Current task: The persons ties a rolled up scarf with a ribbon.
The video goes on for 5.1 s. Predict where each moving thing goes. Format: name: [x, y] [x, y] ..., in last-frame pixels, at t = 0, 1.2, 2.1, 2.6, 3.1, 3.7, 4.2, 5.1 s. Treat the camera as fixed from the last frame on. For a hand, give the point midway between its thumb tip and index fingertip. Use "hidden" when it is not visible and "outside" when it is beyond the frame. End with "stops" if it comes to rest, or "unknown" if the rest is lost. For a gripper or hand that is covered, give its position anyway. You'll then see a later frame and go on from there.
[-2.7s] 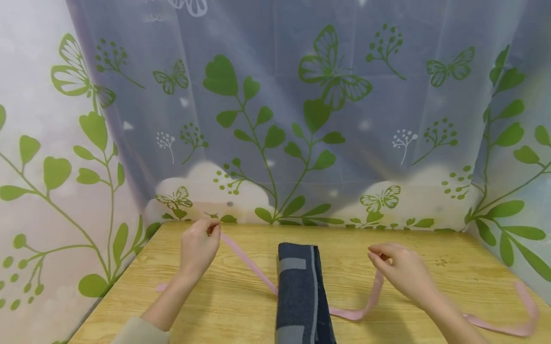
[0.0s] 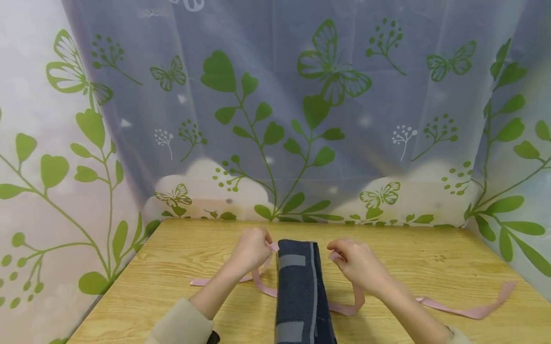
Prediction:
pink satin ribbon: [269, 290] [271, 290] [312, 259] stops
left hand: [272, 243] [299, 237] [310, 237] [310, 243] [312, 245] [310, 248] [313, 250] [309, 245]
right hand: [327, 249] [312, 258] [313, 255] [313, 248] stops

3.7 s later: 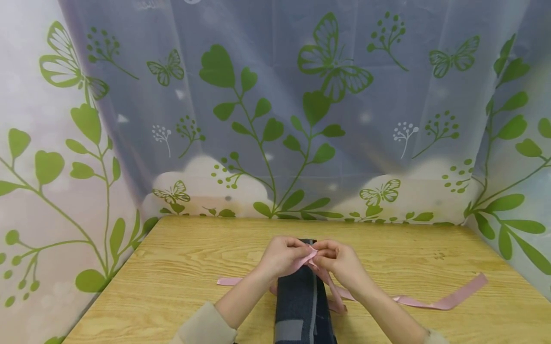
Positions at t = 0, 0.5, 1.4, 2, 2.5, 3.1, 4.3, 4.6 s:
left hand: [309, 247] [313, 248] [309, 243] [303, 234] [292, 228] [280, 223] [261, 213] [260, 210]
right hand: [311, 248] [312, 247] [314, 247] [314, 246] [315, 247] [318, 245] [335, 238] [338, 238]

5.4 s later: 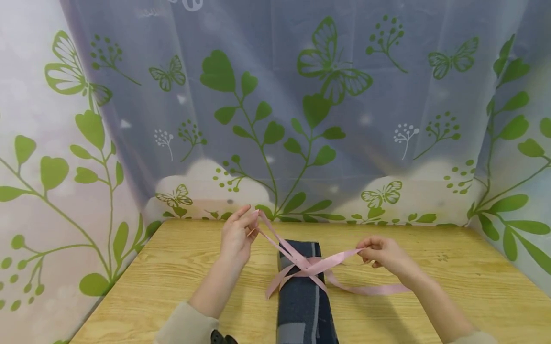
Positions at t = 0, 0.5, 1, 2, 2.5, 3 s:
left hand: [255, 206] [242, 202] [229, 204] [191, 204] [185, 208] [176, 214]
right hand: [353, 246] [369, 252] [386, 253] [419, 250] [425, 240] [436, 244]

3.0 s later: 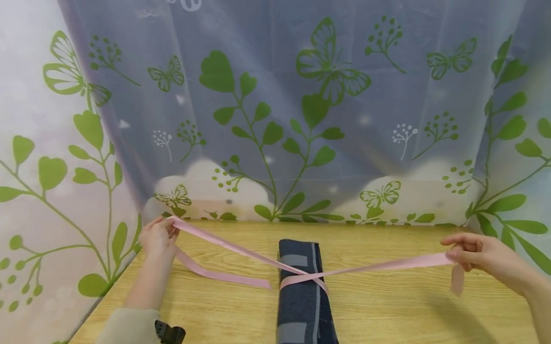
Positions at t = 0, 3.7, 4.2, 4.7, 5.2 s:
left hand: [175, 214] [169, 267] [184, 260] [216, 256] [239, 260]

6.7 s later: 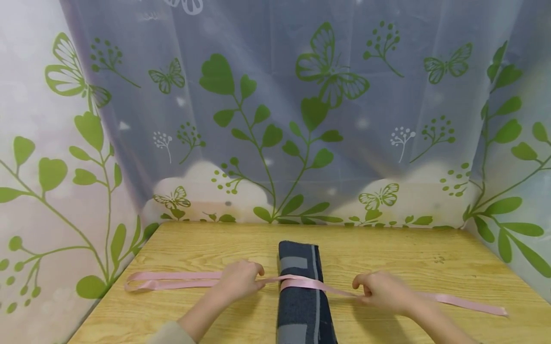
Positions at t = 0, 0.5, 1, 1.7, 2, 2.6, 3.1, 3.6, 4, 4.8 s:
left hand: [266, 275] [264, 278] [260, 279] [256, 274] [256, 272] [256, 268] [256, 262] [256, 257] [258, 254] [263, 248]
right hand: [350, 290] [345, 293] [346, 292] [353, 290] [353, 289] [356, 284] [354, 275] [356, 267] [354, 265] [348, 258]

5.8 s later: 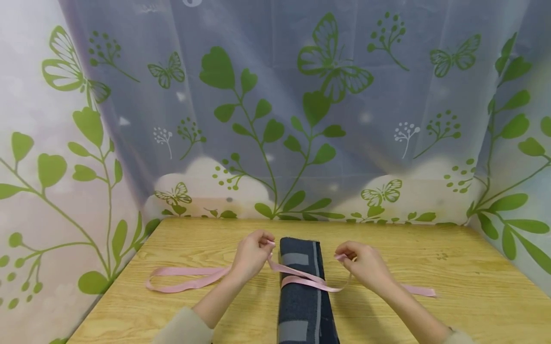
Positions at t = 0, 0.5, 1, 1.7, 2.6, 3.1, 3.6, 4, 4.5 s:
left hand: [274, 239] [279, 238] [284, 240] [293, 240] [303, 239] [306, 242] [305, 242] [300, 244] [299, 242]
right hand: [335, 252] [327, 250] [320, 252] [313, 252] [303, 249] stops

